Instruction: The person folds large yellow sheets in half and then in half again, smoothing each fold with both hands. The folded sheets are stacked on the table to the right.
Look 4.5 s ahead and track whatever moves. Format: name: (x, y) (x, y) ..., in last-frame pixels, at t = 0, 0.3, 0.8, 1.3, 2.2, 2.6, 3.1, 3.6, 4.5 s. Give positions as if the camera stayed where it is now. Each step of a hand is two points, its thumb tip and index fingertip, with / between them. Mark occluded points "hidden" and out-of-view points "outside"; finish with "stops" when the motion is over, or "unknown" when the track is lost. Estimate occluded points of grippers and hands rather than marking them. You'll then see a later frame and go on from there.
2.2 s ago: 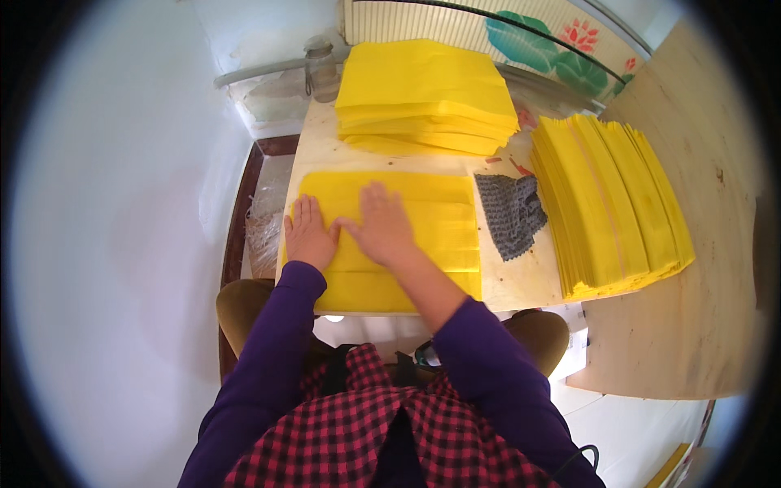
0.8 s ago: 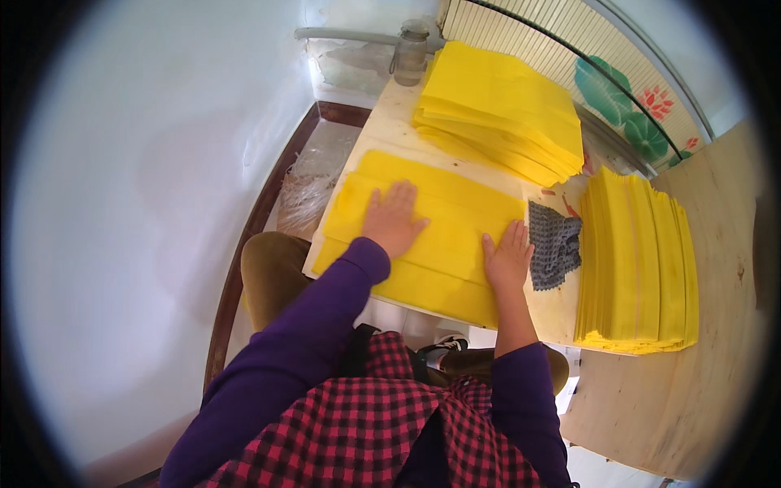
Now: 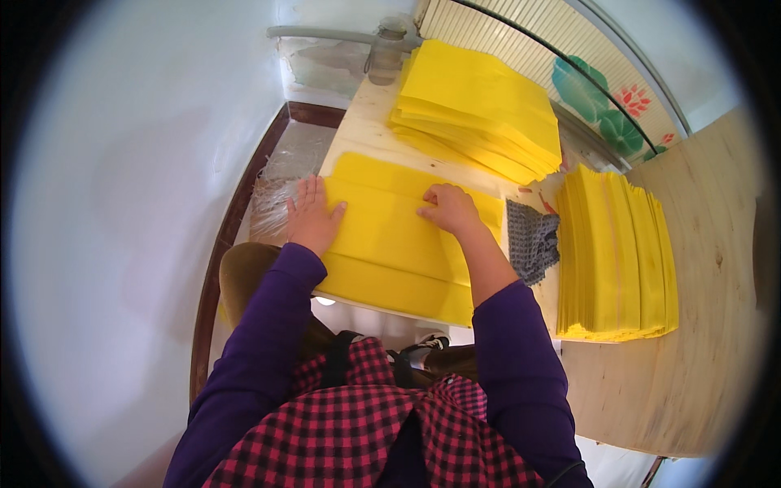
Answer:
folded yellow sheet: (400, 233) (398, 230) (414, 180) (498, 253) (589, 299) (607, 302) (650, 277) (642, 268) (634, 264)
left hand: (340, 205)/(316, 178) (335, 200)/(312, 177) (301, 188)/(288, 152) (419, 224)/(458, 187) (586, 240)/(601, 229) (608, 246)/(617, 242) (662, 204)/(660, 206) (638, 178)/(637, 182) (628, 180)/(627, 180)
right hand: (421, 214)/(428, 201) (414, 220)/(415, 205) (473, 206)/(471, 189) (526, 288)/(522, 268) (570, 385)/(571, 382) (597, 384)/(599, 380) (650, 351)/(651, 349) (668, 308)/(668, 303) (663, 309)/(665, 306)

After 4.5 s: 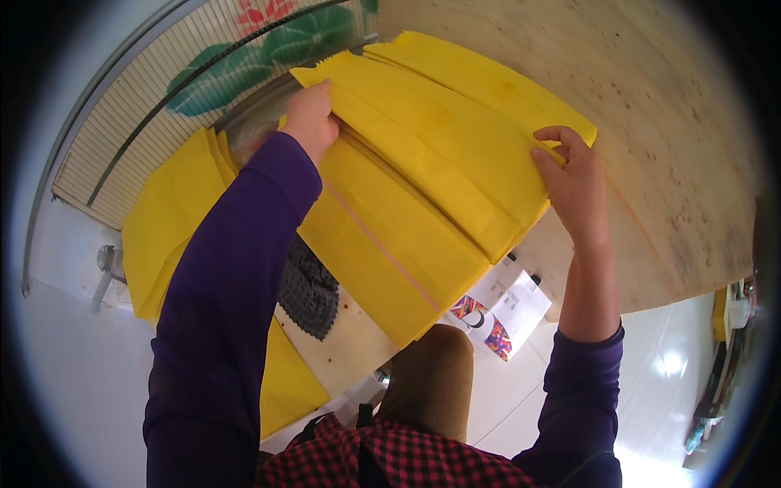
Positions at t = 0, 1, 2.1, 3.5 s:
folded yellow sheet: (431, 146) (429, 145) (413, 127) (413, 127)
left hand: (327, 77)/(334, 75) (319, 99)/(302, 73) (269, 215)/(282, 196) (211, 416)/(219, 407)
right hand: (538, 147)/(541, 136) (541, 160)/(543, 146) (495, 311)/(501, 293) (357, 396)/(351, 388)

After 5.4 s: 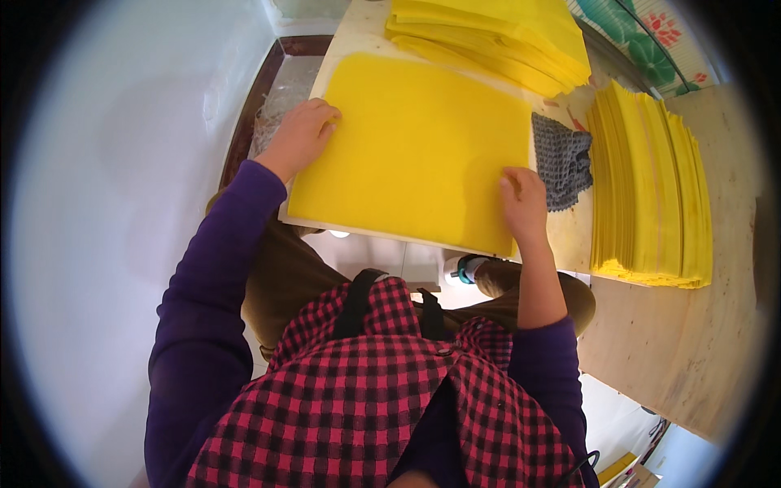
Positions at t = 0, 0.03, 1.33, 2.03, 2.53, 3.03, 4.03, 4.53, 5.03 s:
large yellow sheet: (415, 152) (415, 152) (415, 152) (415, 152) (415, 152) (415, 152) (415, 152) (415, 152) (425, 139)
left hand: (328, 129)/(333, 120) (327, 132)/(332, 122) (325, 156)/(331, 148) (326, 154)/(332, 145) (343, 161)/(352, 148) (458, 211)/(479, 196) (475, 235)/(490, 200) stops
right hand: (505, 185)/(506, 176) (507, 187)/(508, 178) (509, 192)/(509, 183) (502, 195)/(504, 185) (539, 205)/(537, 197) (558, 211)/(552, 215) (559, 183)/(557, 184) (507, 239)/(514, 222) (511, 221)/(515, 217)

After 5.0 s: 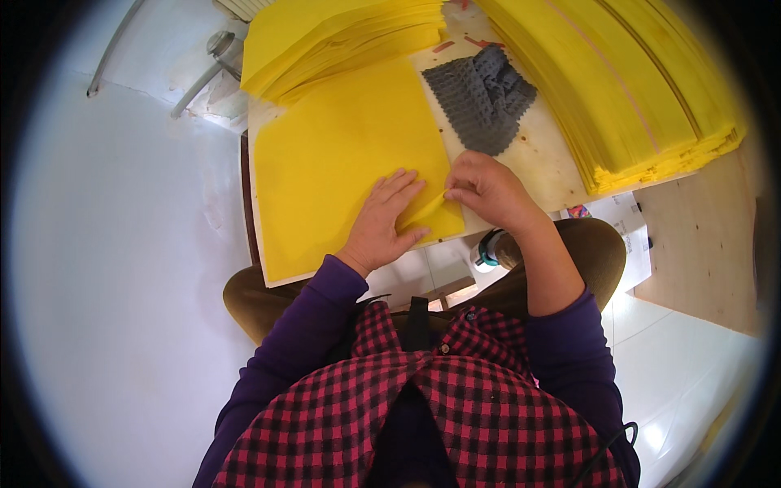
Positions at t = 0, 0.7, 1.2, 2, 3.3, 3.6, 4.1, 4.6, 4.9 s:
left hand: (424, 226)/(422, 183) (402, 204)/(408, 185) (412, 221)/(416, 183) (400, 210)/(406, 180) (401, 212)/(409, 188) (406, 214)/(414, 187) (413, 222)/(417, 188) (413, 222)/(417, 188) unknown
right hand: (451, 195)/(454, 188) (463, 216)/(458, 203) (451, 199)/(453, 191) (463, 219)/(459, 207) (462, 220)/(461, 211) (457, 212)/(458, 205) (452, 207)/(453, 199) (454, 212)/(455, 206) (454, 211)/(455, 206)

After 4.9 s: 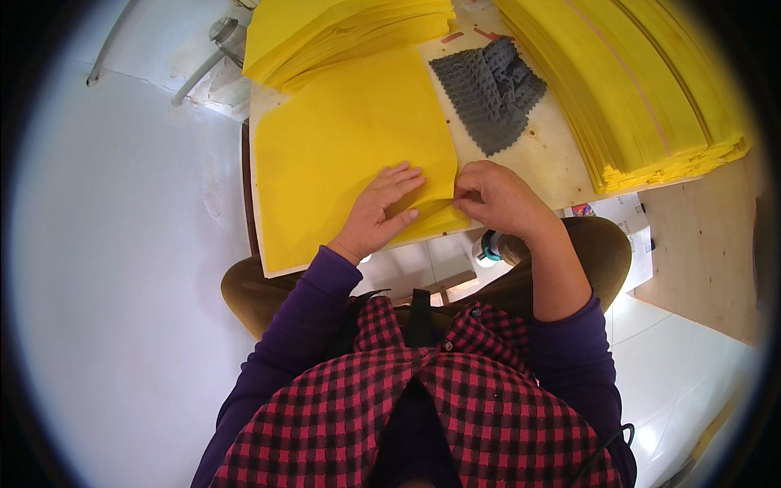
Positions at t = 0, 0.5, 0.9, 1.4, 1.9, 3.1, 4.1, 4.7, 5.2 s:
large yellow sheet: (354, 155) (353, 156) (348, 156) (349, 160) (347, 161) (326, 164) (331, 173) stops
right hand: (459, 204)/(461, 199) (455, 197)/(461, 193) (466, 197)/(462, 168) (470, 207)/(451, 184) (479, 202)/(454, 192) (471, 182)/(464, 176) (478, 199)/(463, 178) (466, 205)/(450, 171) (471, 202)/(456, 171)

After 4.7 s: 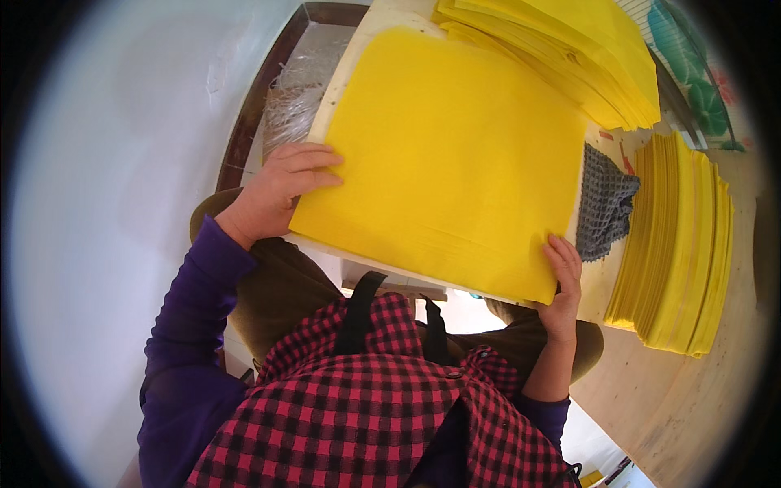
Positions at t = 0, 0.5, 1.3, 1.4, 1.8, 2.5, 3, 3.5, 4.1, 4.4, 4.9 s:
large yellow sheet: (449, 161) (448, 162) (451, 153) (452, 152) (451, 163) (457, 153) (454, 155) (456, 156) (458, 156) (463, 157) (464, 151)
left hand: (317, 195)/(335, 181) (314, 195)/(329, 186) (318, 192)/(331, 187) (317, 188)/(330, 181) (324, 160)/(332, 154) (333, 132)/(343, 125) (336, 128)/(320, 135) (340, 128)/(324, 131) (342, 128)/(330, 126) (346, 127)/(333, 121) (346, 126)/(334, 120)
right hand: (531, 277)/(544, 247) (535, 277)/(547, 250) (543, 272)/(542, 259) (548, 267)/(547, 258) (559, 248)/(556, 241) (562, 223)/(559, 218) (558, 211)/(560, 213) (554, 214)/(560, 214) (556, 208)/(571, 205) (559, 203)/(583, 187) (398, 184)/(438, 139)

